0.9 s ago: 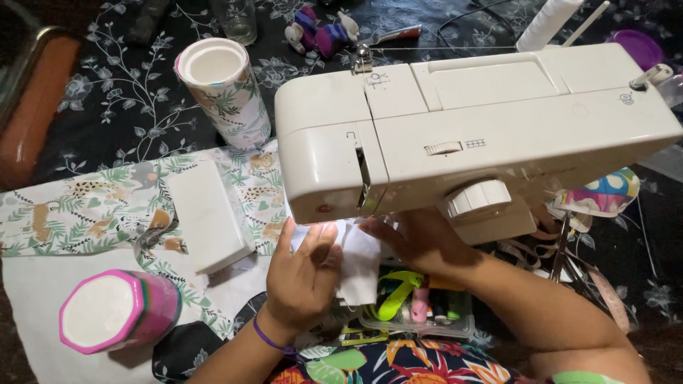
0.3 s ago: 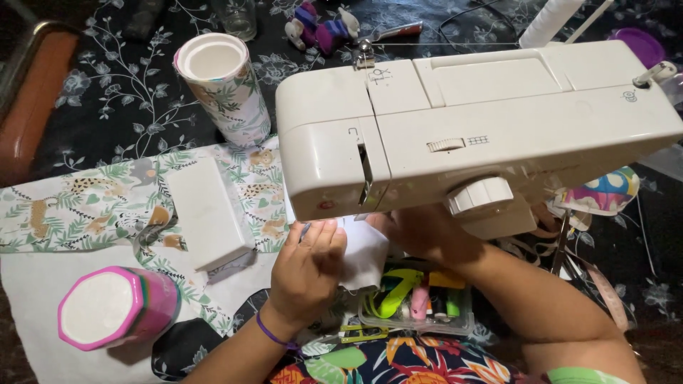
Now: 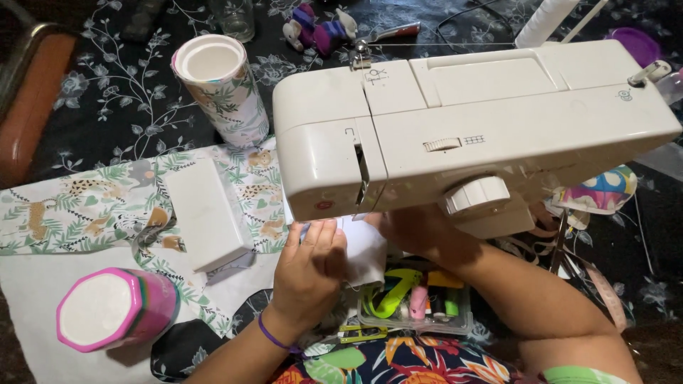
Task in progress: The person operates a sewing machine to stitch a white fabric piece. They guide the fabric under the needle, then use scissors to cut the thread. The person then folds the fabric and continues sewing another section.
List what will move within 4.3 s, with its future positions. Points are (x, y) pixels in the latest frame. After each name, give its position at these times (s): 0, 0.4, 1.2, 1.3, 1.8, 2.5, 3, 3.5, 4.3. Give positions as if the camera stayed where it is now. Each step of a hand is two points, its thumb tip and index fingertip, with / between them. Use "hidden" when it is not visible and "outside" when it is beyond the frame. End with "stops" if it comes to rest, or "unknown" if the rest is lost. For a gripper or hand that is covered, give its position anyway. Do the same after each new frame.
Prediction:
white fabric piece: (360, 247) (361, 243) (362, 238) (365, 237) (364, 235) (364, 239) (344, 233) (350, 238) (344, 238)
left hand: (345, 251)/(341, 236) (357, 243)/(343, 229) (332, 227)/(341, 236) (337, 229)/(343, 237) (336, 231)/(343, 223) (345, 236)/(345, 222) (332, 245)/(335, 242) (328, 245)/(337, 229) (332, 242)/(333, 230)
right hand: (376, 211)/(387, 216) (384, 206)/(389, 219) (381, 193)/(381, 212) (377, 193)/(381, 210) (375, 197)/(383, 203) (358, 219)/(370, 203) (351, 275)/(354, 248) (348, 268)/(359, 269) (342, 291)/(354, 239)

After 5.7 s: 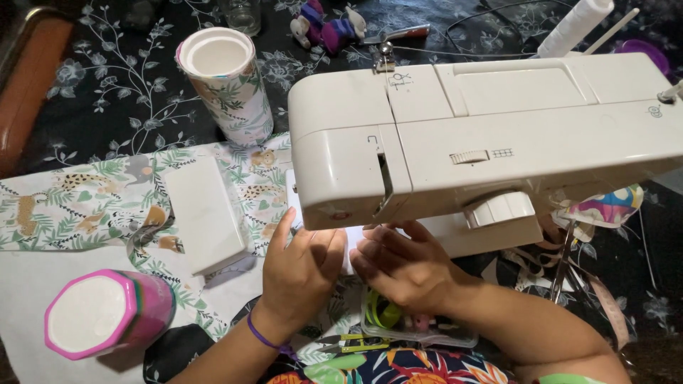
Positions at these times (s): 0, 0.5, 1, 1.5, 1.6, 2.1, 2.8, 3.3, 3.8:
left hand: (332, 242)/(340, 235) (331, 234)/(337, 231) (330, 235)/(338, 233) (330, 237)/(337, 234) (333, 240)/(333, 246) (326, 228)/(330, 230) (326, 222)/(326, 227) (351, 241)/(347, 236) (342, 235)/(353, 225)
right hand: (364, 259)/(355, 251) (364, 253)/(356, 246) (367, 250)/(357, 243) (367, 244)/(359, 241) (365, 244)/(358, 243) (359, 248)/(359, 244) (362, 248)/(355, 236) (392, 278)/(393, 258) (495, 227)/(501, 214)

